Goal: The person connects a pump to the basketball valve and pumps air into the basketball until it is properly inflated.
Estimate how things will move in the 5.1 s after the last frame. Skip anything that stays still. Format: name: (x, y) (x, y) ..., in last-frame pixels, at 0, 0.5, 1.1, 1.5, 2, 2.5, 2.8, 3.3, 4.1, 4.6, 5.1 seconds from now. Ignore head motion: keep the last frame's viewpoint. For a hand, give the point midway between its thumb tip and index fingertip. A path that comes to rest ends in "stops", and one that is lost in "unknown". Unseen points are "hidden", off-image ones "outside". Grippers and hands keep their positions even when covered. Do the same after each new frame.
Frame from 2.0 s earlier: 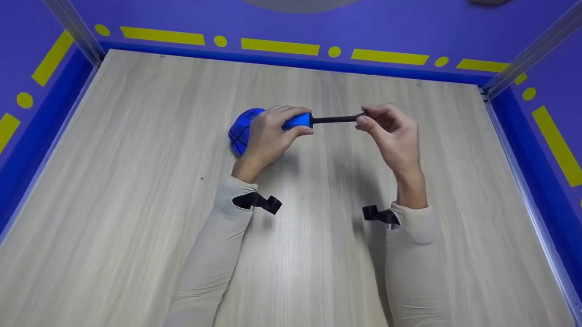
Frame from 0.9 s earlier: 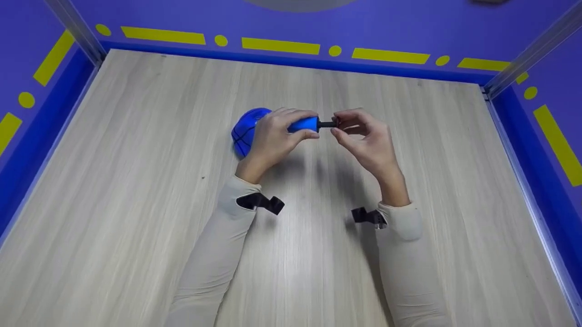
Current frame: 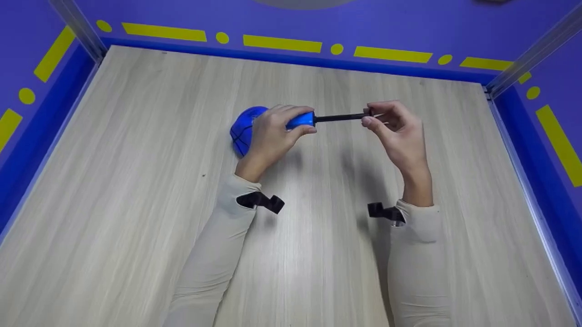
right hand: (369, 118) (338, 124) (335, 127) (357, 123) (370, 123) (343, 127) (333, 128) (343, 127) (368, 118) (334, 127) (338, 126)

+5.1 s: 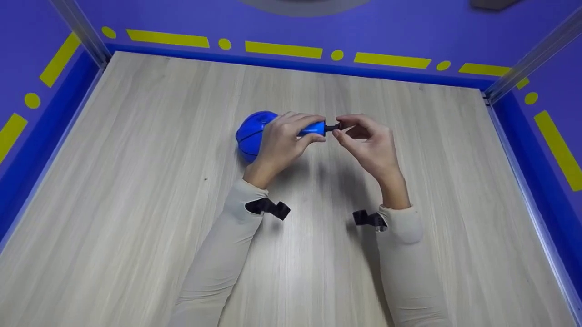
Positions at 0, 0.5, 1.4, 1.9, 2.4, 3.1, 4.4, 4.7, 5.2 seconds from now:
blue hand pump with black plunger: (305, 130) (297, 124) (301, 127) (304, 127) (297, 123) (299, 125) (295, 121) (295, 124) (301, 126)
left hand: (328, 132) (320, 124) (326, 127) (327, 129) (320, 124) (323, 126) (318, 122) (319, 124) (325, 128)
right hand: (338, 131) (376, 120) (333, 127) (339, 128) (378, 117) (347, 121) (376, 114) (350, 120) (334, 126)

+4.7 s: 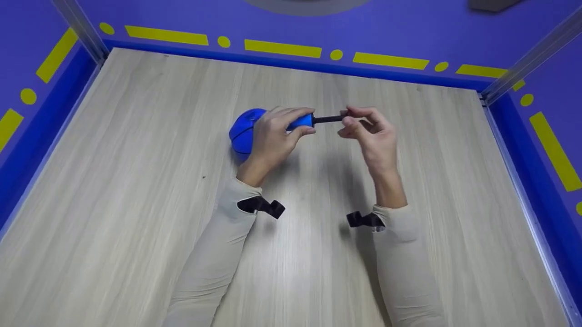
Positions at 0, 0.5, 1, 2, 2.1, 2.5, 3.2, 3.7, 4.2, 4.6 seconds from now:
right hand: (348, 120) (333, 126) (362, 118) (332, 127) (332, 127) (351, 123) (356, 121) (332, 126) (347, 122) (373, 116)

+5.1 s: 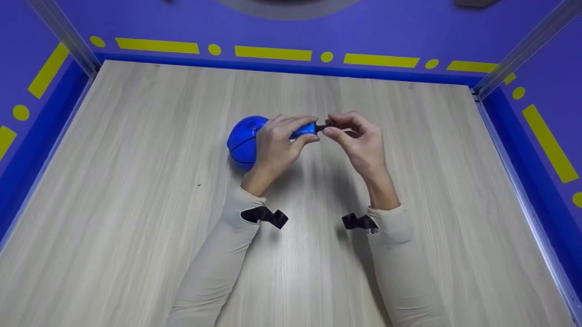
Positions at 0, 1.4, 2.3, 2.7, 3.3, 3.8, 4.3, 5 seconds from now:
small blue basketball: (251, 142) (247, 140) (243, 137) (245, 140) (249, 142) (250, 141) (257, 146) (265, 144)
blue hand pump with black plunger: (296, 130) (290, 127) (283, 124) (287, 126) (294, 129) (294, 129) (298, 130) (301, 125)
left hand: (321, 130) (315, 128) (307, 125) (310, 126) (318, 130) (317, 131) (308, 128) (286, 129)
right hand: (332, 128) (338, 125) (354, 118) (354, 119) (325, 129) (326, 128) (332, 126) (340, 123)

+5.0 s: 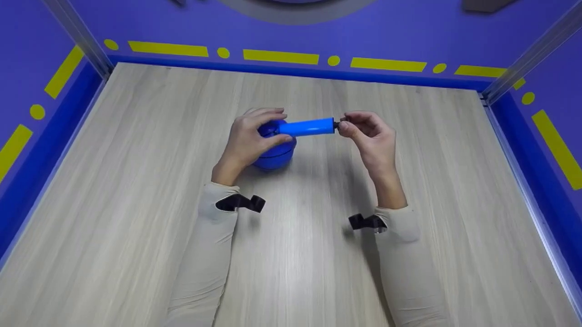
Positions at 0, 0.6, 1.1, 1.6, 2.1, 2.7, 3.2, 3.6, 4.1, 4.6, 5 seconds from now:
blue hand pump with black plunger: (307, 127) (314, 129) (318, 136) (321, 135) (321, 135) (322, 135) stops
right hand: (346, 125) (342, 130) (328, 141) (330, 140) (332, 139) (334, 138) (336, 138) stops

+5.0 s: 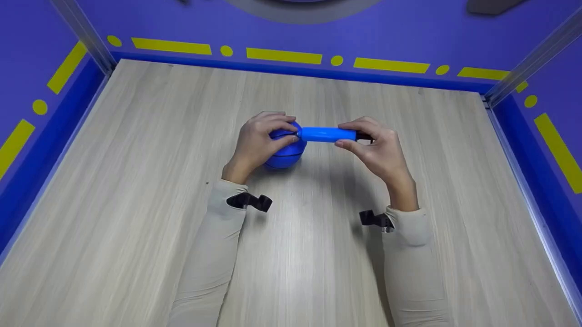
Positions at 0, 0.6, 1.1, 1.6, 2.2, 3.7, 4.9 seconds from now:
blue hand pump with black plunger: (329, 134) (331, 135) (332, 135) (333, 135) (336, 135) (380, 121) (368, 139)
right hand: (341, 139) (342, 139) (343, 139) (344, 140) (347, 139) (390, 127) (377, 146)

